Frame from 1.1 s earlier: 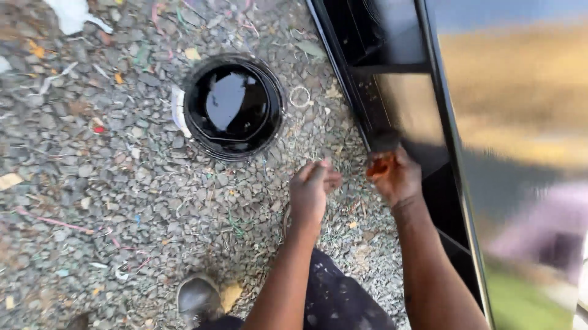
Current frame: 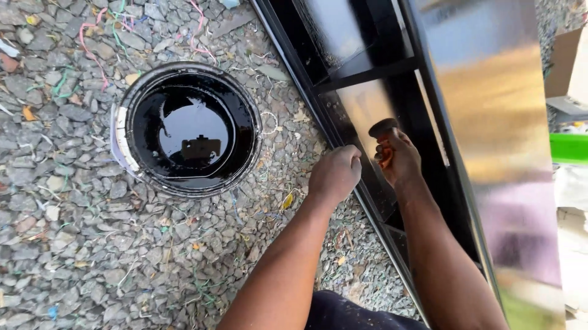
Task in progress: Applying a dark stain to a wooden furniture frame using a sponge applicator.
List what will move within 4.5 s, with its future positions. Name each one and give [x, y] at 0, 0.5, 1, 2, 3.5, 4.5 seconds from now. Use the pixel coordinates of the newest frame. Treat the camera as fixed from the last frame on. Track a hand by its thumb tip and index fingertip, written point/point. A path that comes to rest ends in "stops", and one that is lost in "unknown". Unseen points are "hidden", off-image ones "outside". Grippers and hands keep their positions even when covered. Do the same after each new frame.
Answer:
stained orange sponge applicator: [384, 139] [342, 100] [349, 99] [388, 171] [390, 202] [330, 104]
left hand: [354, 157]/[359, 152] [336, 146]/[340, 142] [334, 139]/[338, 134] [353, 154]/[353, 147] [376, 186]/[373, 181] [318, 133]/[316, 125]
right hand: [390, 132]/[388, 134] [342, 92]/[336, 89] [340, 99]/[341, 89] [389, 166]/[390, 162] [391, 202]/[389, 213] [336, 107]/[330, 111]

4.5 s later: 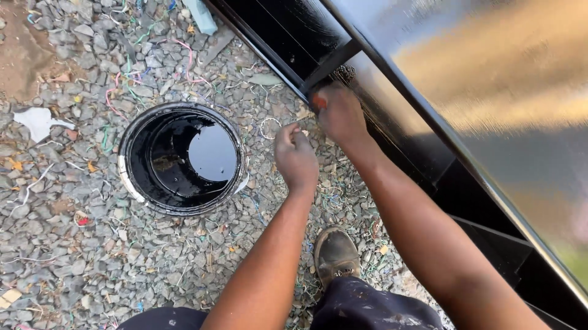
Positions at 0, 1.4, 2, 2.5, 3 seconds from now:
stained orange sponge applicator: [319, 98] [349, 82] [382, 108] [406, 129] [370, 92]
left hand: [300, 134]/[301, 125] [342, 131]/[348, 125] [355, 130]/[365, 118] [368, 144]/[377, 139] [373, 161]/[374, 164]
right hand: [325, 99]/[321, 104] [356, 87]/[353, 87] [356, 49]/[355, 43] [407, 119]/[414, 125] [380, 98]/[372, 97]

